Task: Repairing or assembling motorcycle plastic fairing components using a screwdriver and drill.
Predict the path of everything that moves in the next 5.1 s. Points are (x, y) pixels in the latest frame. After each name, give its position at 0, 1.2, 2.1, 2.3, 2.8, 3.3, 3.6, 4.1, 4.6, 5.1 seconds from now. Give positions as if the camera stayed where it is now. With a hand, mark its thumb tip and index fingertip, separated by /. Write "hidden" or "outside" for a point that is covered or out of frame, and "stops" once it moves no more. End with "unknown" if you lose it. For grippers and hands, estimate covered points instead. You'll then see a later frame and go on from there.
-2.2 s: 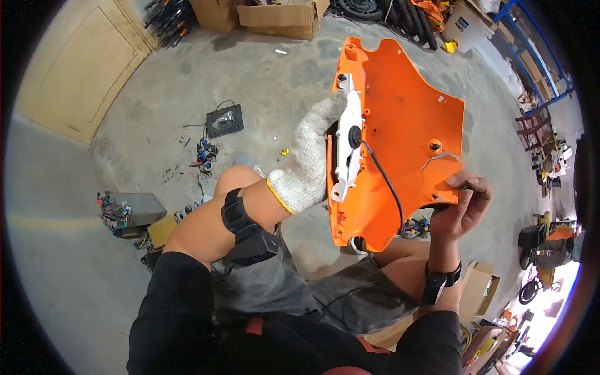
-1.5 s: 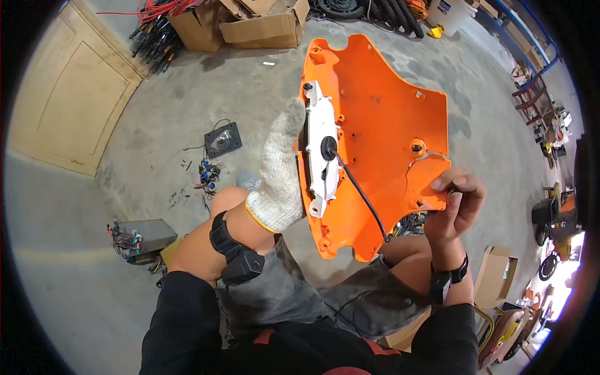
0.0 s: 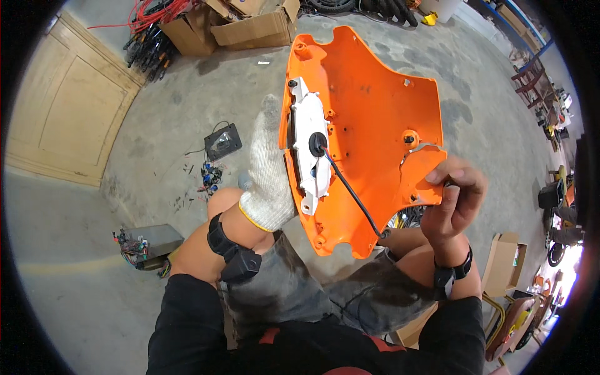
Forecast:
orange plastic fairing with white light: (359, 141) (345, 139) (346, 142) (347, 147) (347, 147) (348, 150) (346, 145) (343, 119) (339, 106) (339, 111)
black and red screwdriver: (452, 186) (426, 189) hidden hidden hidden hidden hidden (374, 167) (376, 145) (379, 182)
small black screw: hidden hidden hidden hidden (338, 213) (344, 206) (348, 202) (345, 171) (342, 141) (340, 144)
left hand: (268, 100)/(316, 104) (269, 103)/(307, 114) (319, 114)/(317, 107) (323, 115)/(323, 112) (326, 115)/(321, 110) (330, 118)/(325, 117) (339, 107)/(333, 116) (342, 86)/(328, 92) (324, 59)/(321, 64) (322, 64)/(322, 78)
right hand: (448, 189)/(453, 172) (448, 159)/(452, 148) (353, 222)/(344, 209) (356, 226)/(343, 213) (347, 224)/(345, 210) (350, 225)/(347, 214) (358, 206)/(351, 197) (345, 167)/(350, 164) (345, 144)/(347, 142) (344, 148)/(344, 138)

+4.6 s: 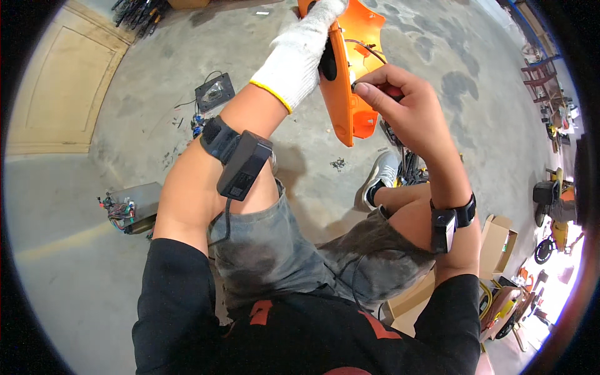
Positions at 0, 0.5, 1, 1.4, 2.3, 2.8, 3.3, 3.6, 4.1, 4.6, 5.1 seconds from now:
orange plastic fairing with white light: (352, 49) (352, 53) (354, 52) (355, 51) (353, 57) (349, 53) (350, 51) (352, 54) (365, 61) (362, 49) (380, 58)
black and red screwdriver: (394, 95) (395, 136) (397, 142) (399, 146) (397, 105) (390, 104) (396, 160) (395, 162) hidden hidden hidden
small black screw: (354, 86) (352, 88) (352, 91) (349, 89) (349, 98) hidden hidden hidden (349, 122) (343, 116) hidden
left hand: outside/(333, 4) outside/(334, 17) outside/(352, 11) outside/(348, 12) (340, 1)/(349, 18) outside/(351, 13) outside/(315, 0) (354, 9)/outside (347, 9)/(355, 20) (351, 6)/outside (349, 3)/(360, 11)
right hand: (359, 89)/(360, 88) (357, 93)/(357, 83) (357, 93)/(355, 85) (356, 94)/(354, 83) (356, 103)/(355, 93) (355, 101)/(354, 94) (352, 102)/(354, 101) (353, 108)/(359, 113) (363, 127)/(359, 117) (353, 128)/(354, 121) (358, 135)/(343, 127)

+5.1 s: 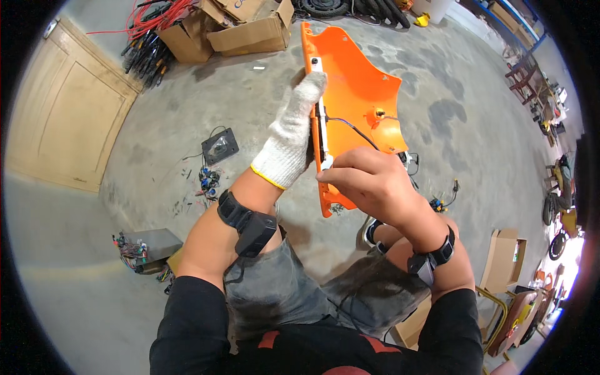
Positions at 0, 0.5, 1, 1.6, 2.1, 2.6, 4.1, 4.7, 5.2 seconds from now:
orange plastic fairing with white light: (351, 112) (351, 112) (349, 113) (347, 114) (352, 124) (352, 125) (350, 132) (347, 125) (334, 117)
black and red screwdriver: hidden hidden hidden (363, 178) (363, 183) (364, 188) hidden (358, 183) (414, 163)
small black screw: hidden hidden hidden (330, 166) (331, 175) (330, 174) hidden (328, 169) (323, 154)
left hand: (319, 71)/(333, 72) (317, 69)/(340, 80) (315, 69)/(338, 78) (320, 76)/(331, 86) (333, 80)/(344, 95) (329, 86)/(337, 99) (332, 86)/(336, 101) (325, 83)/(333, 98) (292, 71)/(308, 85)
right hand: (339, 180)/(323, 175) (337, 180)/(328, 170) (334, 180)/(329, 167) (336, 175)/(338, 167) (338, 182)/(336, 171) (335, 181)/(337, 173) (335, 185)/(331, 174) (332, 178)/(332, 162) (419, 108)/(409, 111)

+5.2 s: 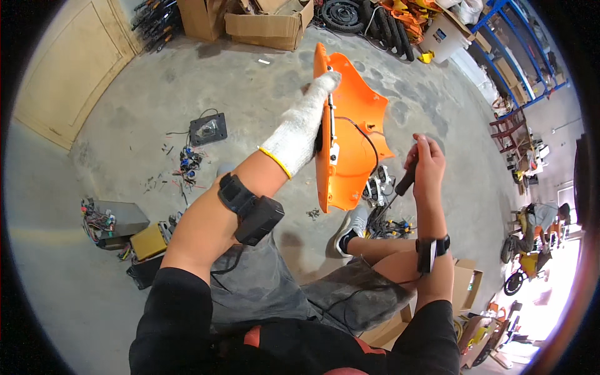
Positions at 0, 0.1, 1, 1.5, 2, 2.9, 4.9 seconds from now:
orange plastic fairing with white light: (352, 127) (341, 119) (220, 95) (238, 97) (306, 65) (390, 98) (302, 114)
black and red screwdriver: (406, 182) (400, 174) (317, 188) (317, 191) hidden hidden (352, 186)
small black screw: (334, 157) (326, 147) (211, 132) (232, 138) hidden hidden (297, 128)
left hand: (331, 75)/(333, 91) (313, 66)/(319, 84) (184, 47)/(193, 54) (199, 57)/(201, 69) (318, 70)/(279, 70) (412, 116)/(365, 105) (263, 61)/(274, 78)
right hand: (421, 136)/(411, 137) (403, 129)/(397, 133) (318, 180)/(323, 179) (319, 182)/(322, 181) (335, 177)/(338, 179) (348, 189)/(351, 192) (358, 160)/(355, 163)

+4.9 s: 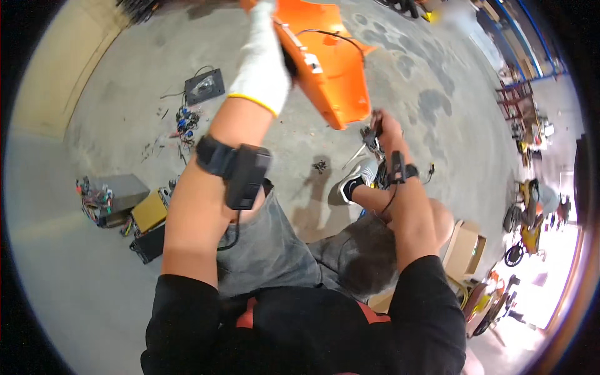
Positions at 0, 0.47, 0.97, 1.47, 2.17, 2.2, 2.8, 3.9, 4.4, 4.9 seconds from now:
orange plastic fairing with white light: (321, 52) (316, 67) (346, 56) (387, 72) (390, 76) (391, 76) (392, 89) (392, 110) (388, 123) (380, 127)
black and red screwdriver: (370, 138) (435, 152) (439, 132) (448, 134) (445, 145) (445, 145) (446, 149) (420, 114) (397, 111) hidden
small black screw: (315, 67) (274, 88) (302, 83) (346, 107) (352, 122) (352, 122) (352, 132) (351, 150) (349, 161) (343, 162)
small black screw: hidden hidden hidden (467, 85) (456, 89) (456, 88) (443, 91) (402, 94) (381, 96) hidden
left hand: outside/(287, 15) outside/(286, 0) outside (358, 0)/(378, 20) (370, 14)/(384, 36) (373, 16)/(386, 38) (387, 33)/(387, 52) (394, 55)/(393, 77) (402, 81)/(389, 80) (390, 78)/(381, 88)
right hand: (376, 111)/(373, 114) (455, 96)/(448, 96) (460, 84)/(455, 80) (473, 87)/(469, 78) (464, 89)/(453, 83) (463, 89)/(453, 83) (451, 92)/(440, 85) (404, 99)/(402, 90) (386, 103)/(380, 95) (382, 108)/(379, 99)

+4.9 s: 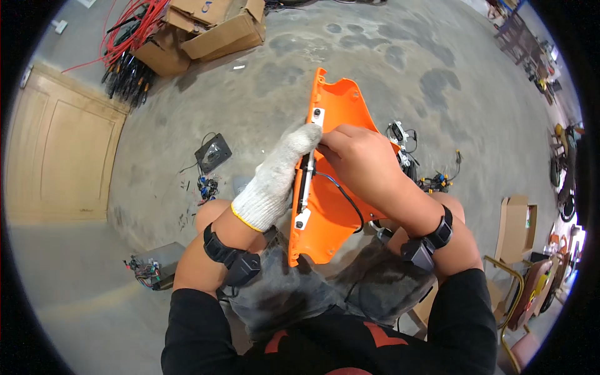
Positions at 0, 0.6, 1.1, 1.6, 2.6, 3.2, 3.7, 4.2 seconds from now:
orange plastic fairing with white light: (328, 176) (341, 185) (340, 187) (338, 186) (333, 187) (329, 184) (324, 183) (325, 190)
small black screw: (299, 224) (325, 224) (329, 226) (328, 227) (321, 230) (302, 235) (293, 235) (295, 237)
left hand: (315, 127)/(322, 131) (338, 137)/(340, 141) (343, 145)/(340, 145) (342, 142)/(336, 139) (333, 142)/(333, 139) (320, 142)/(322, 143) (311, 140)/(319, 143) (315, 148)/(318, 151)
right hand: (330, 151)/(325, 144) (341, 157)/(344, 154) (343, 162)/(343, 155) (343, 161)/(344, 154) (338, 162)/(339, 156) (335, 168)/(331, 160) (325, 165)/(327, 158) (329, 172)/(329, 166)

